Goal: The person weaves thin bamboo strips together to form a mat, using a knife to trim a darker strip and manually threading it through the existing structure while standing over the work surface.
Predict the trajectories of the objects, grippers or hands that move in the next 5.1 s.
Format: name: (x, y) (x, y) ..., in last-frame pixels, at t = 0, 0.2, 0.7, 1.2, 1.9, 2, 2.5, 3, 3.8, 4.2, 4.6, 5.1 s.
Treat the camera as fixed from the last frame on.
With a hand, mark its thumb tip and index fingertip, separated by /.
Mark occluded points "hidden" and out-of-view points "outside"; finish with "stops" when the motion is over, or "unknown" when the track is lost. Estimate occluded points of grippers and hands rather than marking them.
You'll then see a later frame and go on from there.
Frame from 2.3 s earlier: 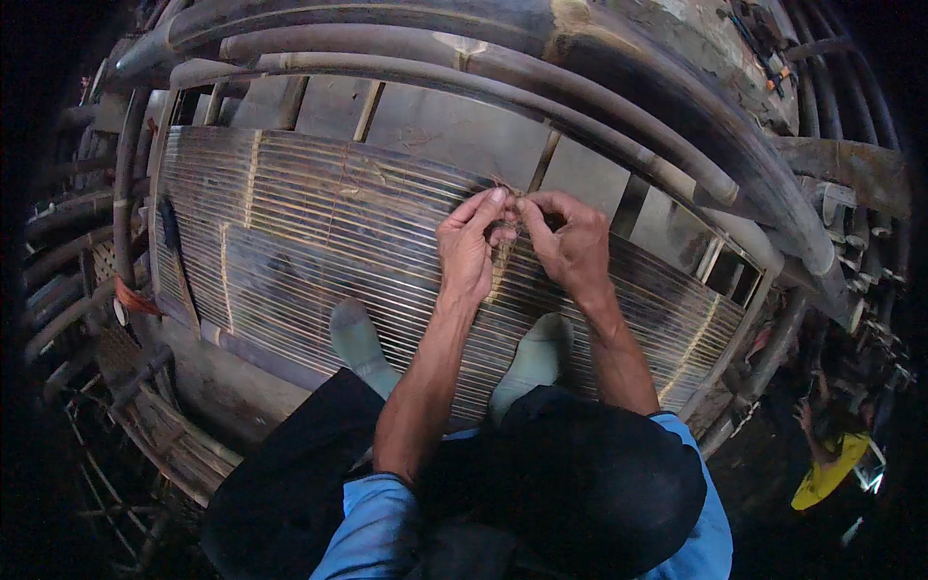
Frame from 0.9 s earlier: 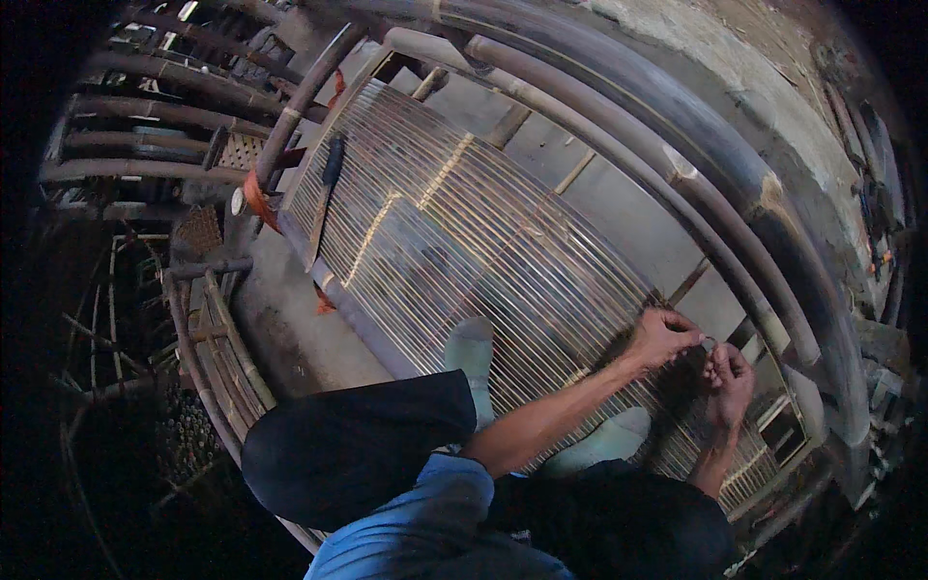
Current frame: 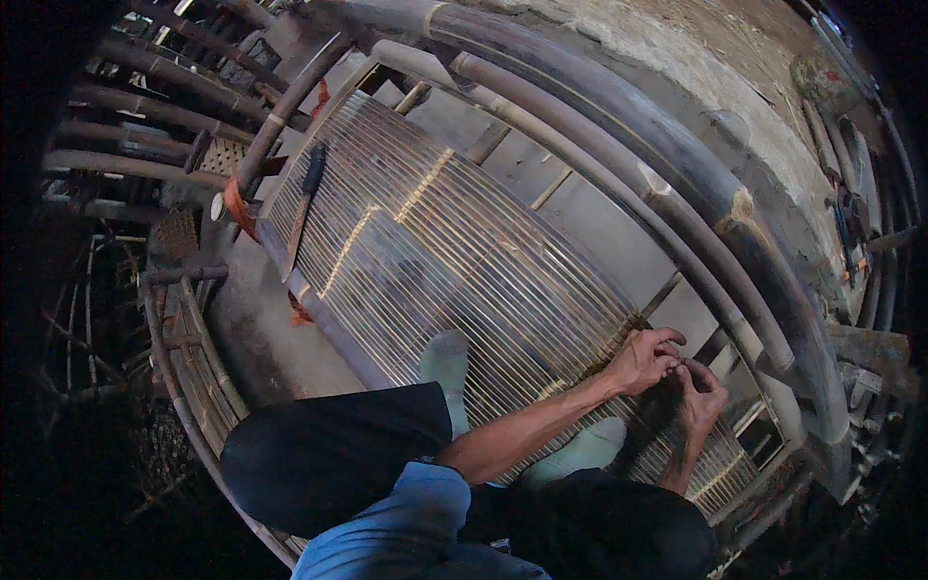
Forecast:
thin orange string: (679, 362) (679, 367) (682, 361) (695, 348) (694, 367) (723, 353) (716, 371) (714, 387) (705, 374) (704, 379) (702, 370) (720, 367)
left hand: (671, 359)/(679, 341) (674, 361)/(684, 343) (677, 355)/(671, 344) (690, 338)/(666, 360) (683, 317)/(674, 301) (717, 349)/(719, 314) (702, 371)/(700, 367) (711, 381)/(709, 379) (703, 375)/(709, 359) (698, 367)/(697, 352) (696, 377)/(696, 372) (705, 304)/(707, 360)
right hand: (681, 366)/(683, 363) (682, 373)/(686, 368) (687, 366)/(689, 360) (705, 356)/(706, 350) (699, 386)/(707, 382) (708, 369)/(716, 362) (734, 375)/(739, 382) (711, 388)/(727, 399) (710, 386)/(714, 375) (708, 388)/(715, 376) (711, 374)/(707, 368) (732, 384)/(727, 381)

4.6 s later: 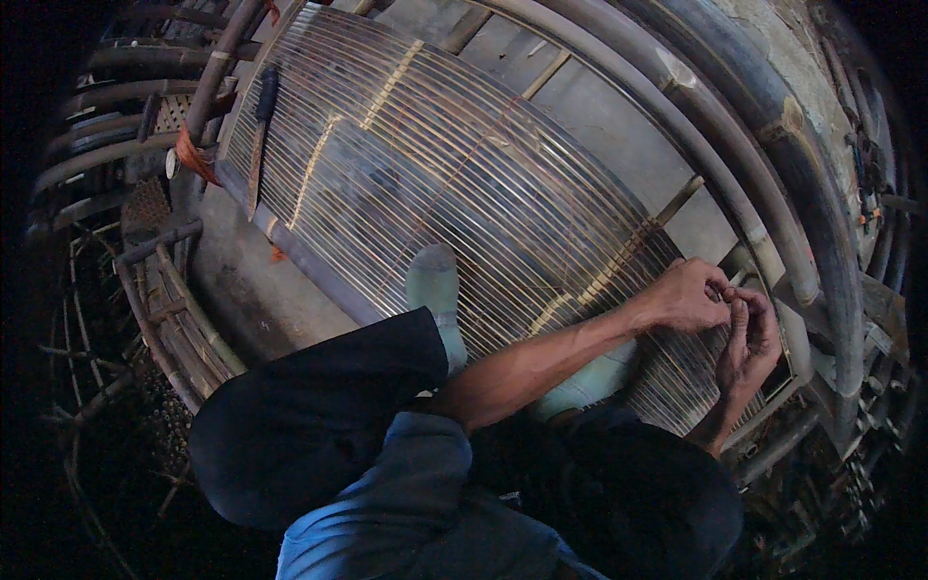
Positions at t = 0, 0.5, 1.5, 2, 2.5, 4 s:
long dark bamboo strip: hidden hidden (625, 102) (625, 102) (616, 121) (556, 141)
thin orange string: (729, 294) (762, 300) hidden hidden hidden hidden
left hand: (723, 301)/(722, 294) (761, 224)/(756, 292) (234, 258)/(223, 265) (528, 52)/(513, 11) (522, 66)/(492, 38) (491, 74)/(468, 80)
right hand: (740, 300)/(736, 292) (767, 318)/(761, 313) (646, 408)/(648, 405) (756, 275)/(772, 271) (745, 278)/(743, 287) (702, 312)/(707, 317)

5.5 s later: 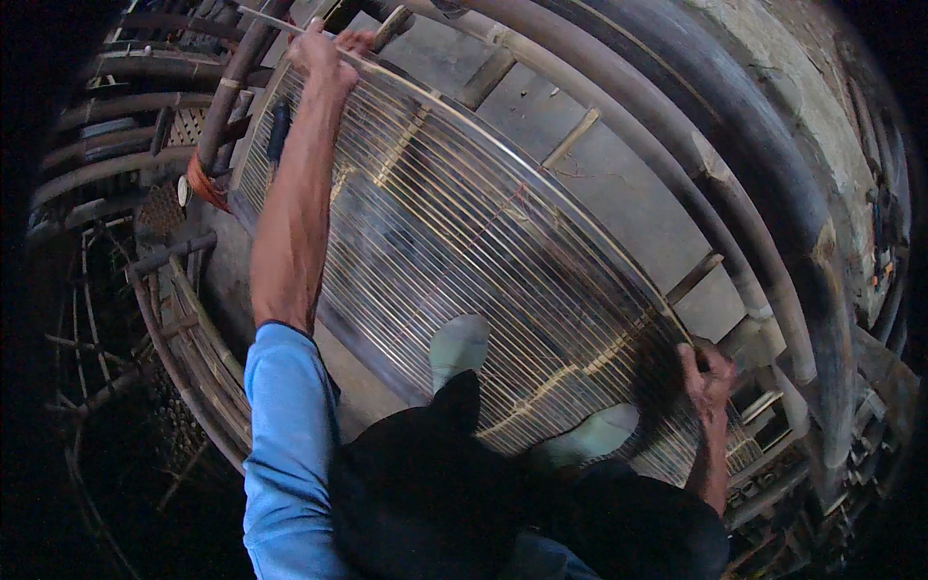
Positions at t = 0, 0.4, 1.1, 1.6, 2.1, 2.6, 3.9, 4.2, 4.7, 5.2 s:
long dark bamboo strip: (534, 174) (525, 190) (581, 208) (574, 228) (593, 215) (630, 236) (638, 268) (638, 281) (636, 280) (650, 257)
left hand: (326, 21)/(328, 18) (299, 44)/(299, 42) (388, 52)/(390, 48) (359, 50)/(368, 49) (621, 275)/(634, 242) (625, 255)/(630, 236) (620, 265)/(621, 241) (607, 267)/(610, 244) (602, 265)/(601, 241) (624, 239)/(633, 219)
right hand: (684, 347)/(691, 338) (696, 364)/(702, 345) (729, 410)/(736, 401) (690, 392)/(692, 383) (751, 397)/(764, 389) (755, 438)/(770, 441) (754, 433)/(761, 449) (749, 430)/(762, 446) (748, 432)/(761, 445) (749, 423)/(761, 434)

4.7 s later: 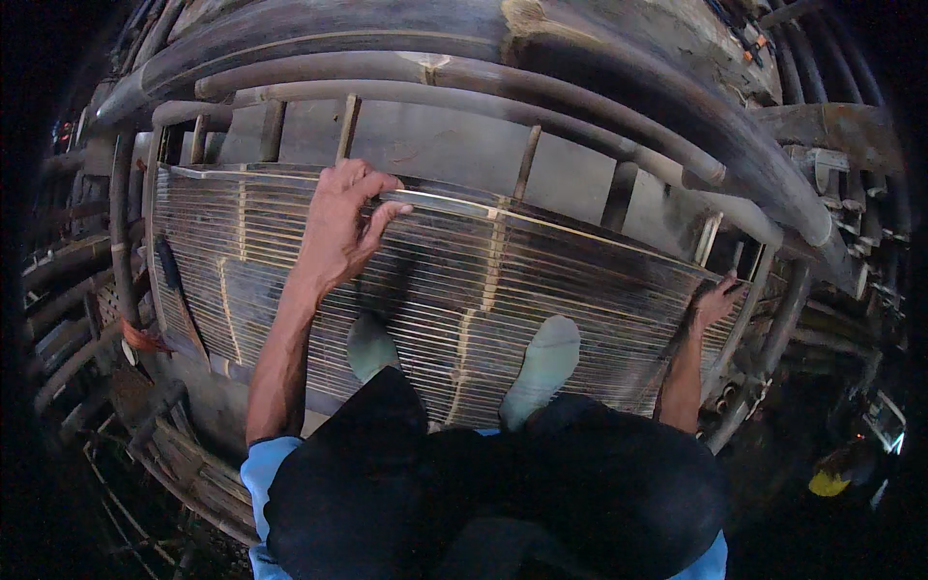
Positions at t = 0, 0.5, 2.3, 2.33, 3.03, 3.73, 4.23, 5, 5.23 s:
long dark bamboo strip: (457, 200) (466, 174) (528, 198) stops
left hand: (401, 207)/(388, 189) (432, 175)/(432, 154) (733, 277)/(727, 243) (738, 280)/(731, 252) (675, 234)/(673, 231) (684, 318)/(692, 309) (280, 206)/(285, 170) (689, 264)/(674, 251) (686, 264)/(670, 254)
right hand: (722, 273)/(745, 277) (714, 264)/(736, 268) (726, 270)/(721, 256) (730, 267)/(726, 253) (706, 252)/(703, 240) (717, 322)/(709, 323) (634, 420)/(630, 423) (693, 293)/(690, 297) (707, 291)/(696, 308)

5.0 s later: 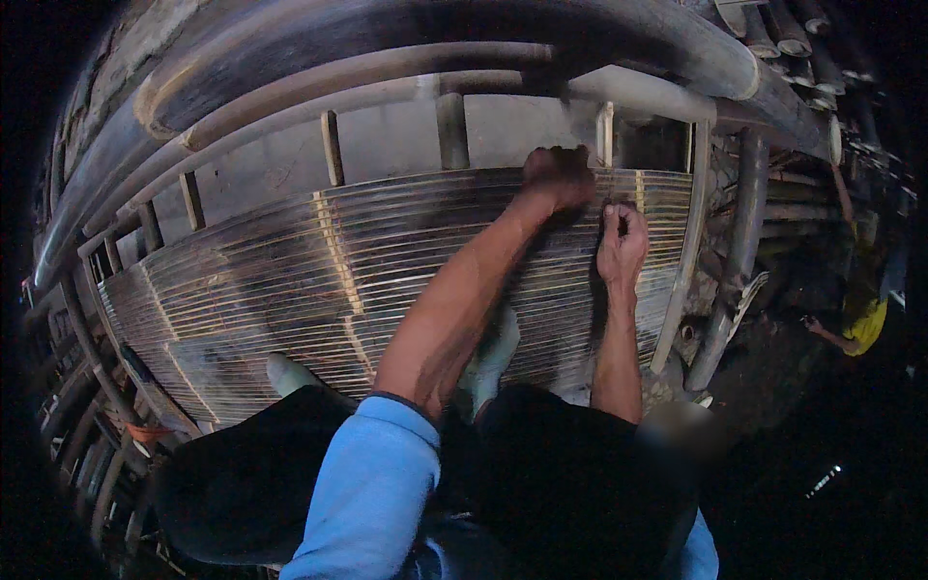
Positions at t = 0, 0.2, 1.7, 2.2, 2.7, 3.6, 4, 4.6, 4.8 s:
thin orange string: hidden hidden (371, 173) (304, 212) (345, 138) (334, 195) (312, 229) (278, 291) hidden
left hand: (597, 175)/(579, 164) (596, 175)/(578, 168) (349, 212)/(334, 201) (288, 256)/(282, 257) (241, 191)/(237, 184) (319, 232)/(321, 225) (240, 274)/(255, 302) (241, 296)/(259, 326) (258, 284)/(273, 311)
right hand: (615, 207)/(614, 213) (632, 199)/(627, 222) (377, 172)/(406, 173) (346, 213)/(348, 181) (360, 157)/(365, 152) (357, 177)/(356, 169) (348, 159)/(359, 152) (335, 204)/(345, 188) (323, 264)/(333, 243)

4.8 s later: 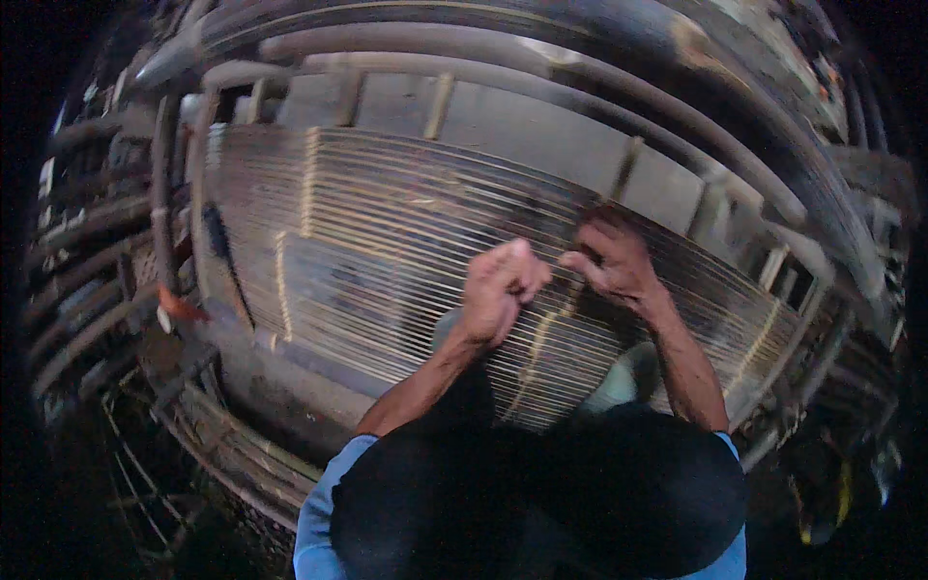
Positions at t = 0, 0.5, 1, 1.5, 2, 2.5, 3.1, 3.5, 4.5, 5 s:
bundle of orange twine: (178, 306) (178, 306) (178, 306) (178, 306) (180, 309) (180, 308) (183, 340) (180, 346) (175, 351) (190, 363)
long orange twine strand: hidden hidden hidden hidden hidden hidden hidden hidden (202, 344) (119, 246)
left hand: (520, 248)/(518, 280) (404, 258)/(417, 268) (211, 320)/(210, 324) (235, 282)/(240, 286) (202, 318)/(198, 319) (202, 316)/(191, 313) (208, 341)/(215, 339) (206, 354)/(210, 343) (223, 344)/(179, 353) (221, 358)/(211, 358)
right hand: (565, 260)/(582, 247) (549, 301)/(562, 294) (573, 295)/(566, 272) (583, 265)/(580, 245) (584, 261)/(579, 246) (567, 214)/(561, 193) (317, 224)/(312, 215) (259, 296)/(262, 267) (188, 319)/(203, 335) (56, 251)/(73, 223)

